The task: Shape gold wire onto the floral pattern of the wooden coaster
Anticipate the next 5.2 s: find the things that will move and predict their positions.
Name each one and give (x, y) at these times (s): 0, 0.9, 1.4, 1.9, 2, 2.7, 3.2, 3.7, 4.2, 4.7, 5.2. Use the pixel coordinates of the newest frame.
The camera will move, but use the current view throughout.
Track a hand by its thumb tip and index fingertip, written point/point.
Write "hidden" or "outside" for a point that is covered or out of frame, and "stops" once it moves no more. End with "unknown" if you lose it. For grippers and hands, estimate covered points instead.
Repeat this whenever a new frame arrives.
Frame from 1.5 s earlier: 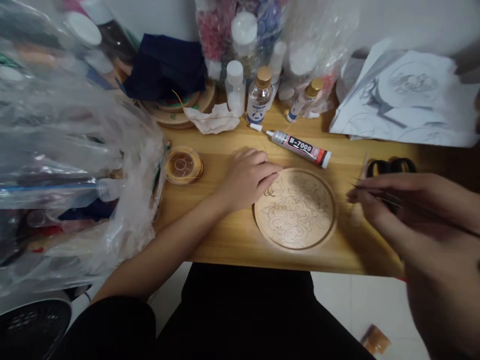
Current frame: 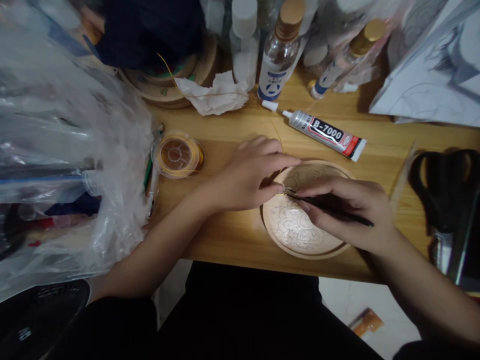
round wooden coaster with floral pattern: (309, 210) (309, 210) (323, 216) (328, 164) (332, 165) (329, 167) stops
black tweezers: (330, 209) (343, 201) (406, 184) (372, 182) (362, 185) (349, 194) (340, 197) (341, 204) (356, 206) (350, 195) (382, 241)
long strand of gold wire: (280, 140) (279, 140) (288, 189) (294, 167) (297, 165) (303, 148) (301, 152) (300, 152) (301, 155) stops
left hand: (280, 182)/(300, 168) (284, 179)/(299, 167) (283, 182)/(303, 166) (275, 174)/(293, 163) (282, 174)/(297, 160) (271, 192)/(288, 186) (272, 192)/(284, 187) (274, 191)/(285, 186) (274, 192)/(285, 186) (288, 198)/(284, 190) (286, 209)/(287, 198)
right hand: (302, 209)/(299, 200) (308, 199)/(309, 192) (354, 174)/(357, 172) (326, 180)/(331, 169) (323, 185)/(323, 174) (315, 196)/(313, 191) (308, 198)/(306, 192) (308, 200)/(302, 195) (314, 201)/(315, 193) (309, 194)/(314, 196) (337, 216)/(340, 213)

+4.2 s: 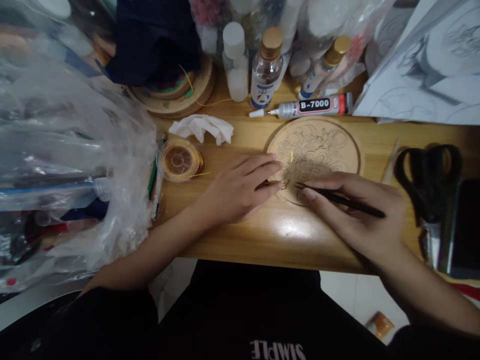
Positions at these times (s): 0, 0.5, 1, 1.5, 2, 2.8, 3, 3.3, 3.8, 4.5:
black tweezers: (341, 199) (335, 190) (366, 230) (360, 237) (322, 241) (320, 241) (321, 241) (321, 241) (338, 242) (336, 243)
long strand of gold wire: (292, 156) (292, 156) (291, 158) (286, 169) stops
left hand: (270, 191)/(280, 185) (281, 195)/(278, 189) (280, 206)/(282, 196) (282, 214)/(286, 209) (282, 216)/(286, 210) (283, 216)/(286, 210) (283, 215)/(285, 210) (285, 215)/(283, 210) (285, 216)/(286, 212) (286, 217)/(289, 214)
right hand: (304, 197)/(304, 190) (300, 191)/(305, 193) (326, 210)/(329, 207) (325, 217)/(331, 212) (299, 228)/(308, 218) (299, 228)/(305, 223) (300, 227)/(304, 222) (301, 227)/(302, 223) (309, 225)/(321, 217) (309, 225)/(321, 217)

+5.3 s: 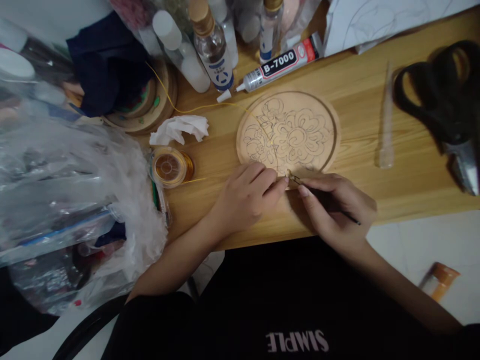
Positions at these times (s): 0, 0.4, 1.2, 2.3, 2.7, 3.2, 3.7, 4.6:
black tweezers: (325, 199) (324, 199) (324, 199) (324, 199) (325, 199) (343, 188) (347, 177) (325, 180)
long strand of gold wire: (270, 138) (270, 137) (272, 139) (272, 139) (273, 140) (274, 140) (273, 140) (262, 102)
left hand: (282, 187)/(282, 183) (283, 187)/(281, 184) (284, 186)/(281, 184) (283, 187)/(280, 184) (283, 187)/(280, 184) (283, 185)/(276, 187) (287, 188)/(282, 183) (263, 180)/(247, 179)
right hand: (300, 194)/(301, 182) (300, 194)/(298, 182) (299, 194)/(297, 182) (298, 195)/(298, 182) (300, 194)/(300, 181) (315, 188)/(316, 168) (338, 183)/(331, 166) (307, 182)/(297, 164)

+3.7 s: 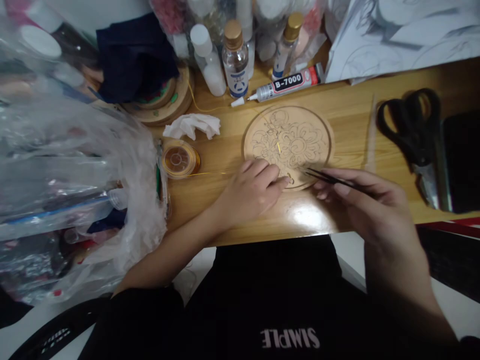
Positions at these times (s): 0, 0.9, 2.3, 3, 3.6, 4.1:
black tweezers: (339, 181) (321, 182) (285, 180) stops
long strand of gold wire: (278, 145) (274, 111) (278, 112) (280, 113) (269, 110) (272, 111)
left hand: (288, 188)/(282, 184) (266, 180)/(251, 177) (258, 163)/(252, 171) (259, 168)/(254, 173) (263, 192)/(263, 176) (260, 190)/(262, 177)
right hand: (331, 186)/(327, 171) (305, 183)/(298, 167) (282, 179)/(272, 176) (285, 179)/(276, 173) (286, 178)/(277, 175) (285, 178)/(278, 176)

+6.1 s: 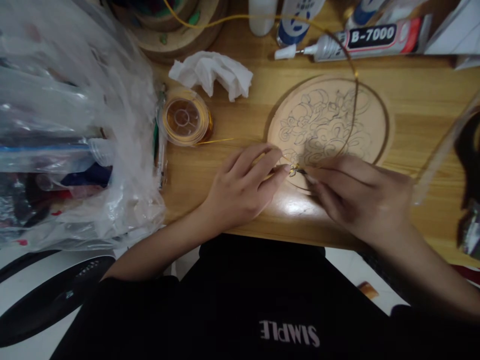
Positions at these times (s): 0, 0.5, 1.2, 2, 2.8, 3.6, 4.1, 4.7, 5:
long strand of gold wire: (355, 76) (352, 78) (351, 79) (345, 84) (347, 81) (332, 91) (334, 82) (322, 82) (325, 81)
left hand: (278, 179)/(288, 169) (275, 178)/(288, 169) (276, 179)/(287, 170) (273, 179)/(288, 170) (274, 178)/(286, 170) (271, 181)/(288, 169) (272, 180)/(290, 170) (269, 180)/(289, 171) (264, 181)/(289, 171)

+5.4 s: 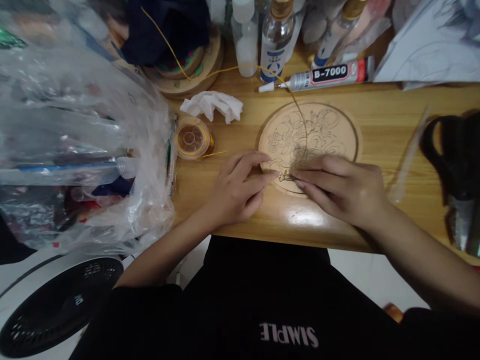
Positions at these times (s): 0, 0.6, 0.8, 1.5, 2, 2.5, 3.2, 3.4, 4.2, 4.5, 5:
round wooden coaster with floral pattern: (310, 148) (310, 148) (310, 148) (310, 148) (318, 158) (310, 207) (318, 217) (322, 208) (317, 188) (317, 182) (317, 180)
black tweezers: (302, 181) (302, 182) (302, 182) (325, 174) (331, 173) (304, 230) (451, 245) (423, 205) (388, 158) (390, 158) (386, 151)
long strand of gold wire: (298, 106) (301, 105) (301, 106) (299, 109) (303, 140) (245, 191) (302, 135) (305, 112) (303, 102) stops
left hand: (261, 185)/(279, 174) (258, 188)/(279, 177) (258, 188)/(280, 178) (264, 185)/(276, 171) (270, 185)/(267, 163) (256, 222)/(261, 216) (269, 194)/(284, 181) (276, 180)/(296, 170) (299, 156)/(319, 154) (298, 155)/(303, 157) (301, 166)/(307, 167)
right hand: (300, 181)/(294, 174) (301, 180)/(294, 175) (300, 180)/(294, 176) (306, 175)/(299, 167) (321, 176)/(308, 170) (295, 232)/(301, 204) (418, 242)/(408, 199) (396, 200)/(370, 172) (350, 168)/(342, 163) (350, 168)/(344, 160) (343, 161)/(342, 145)

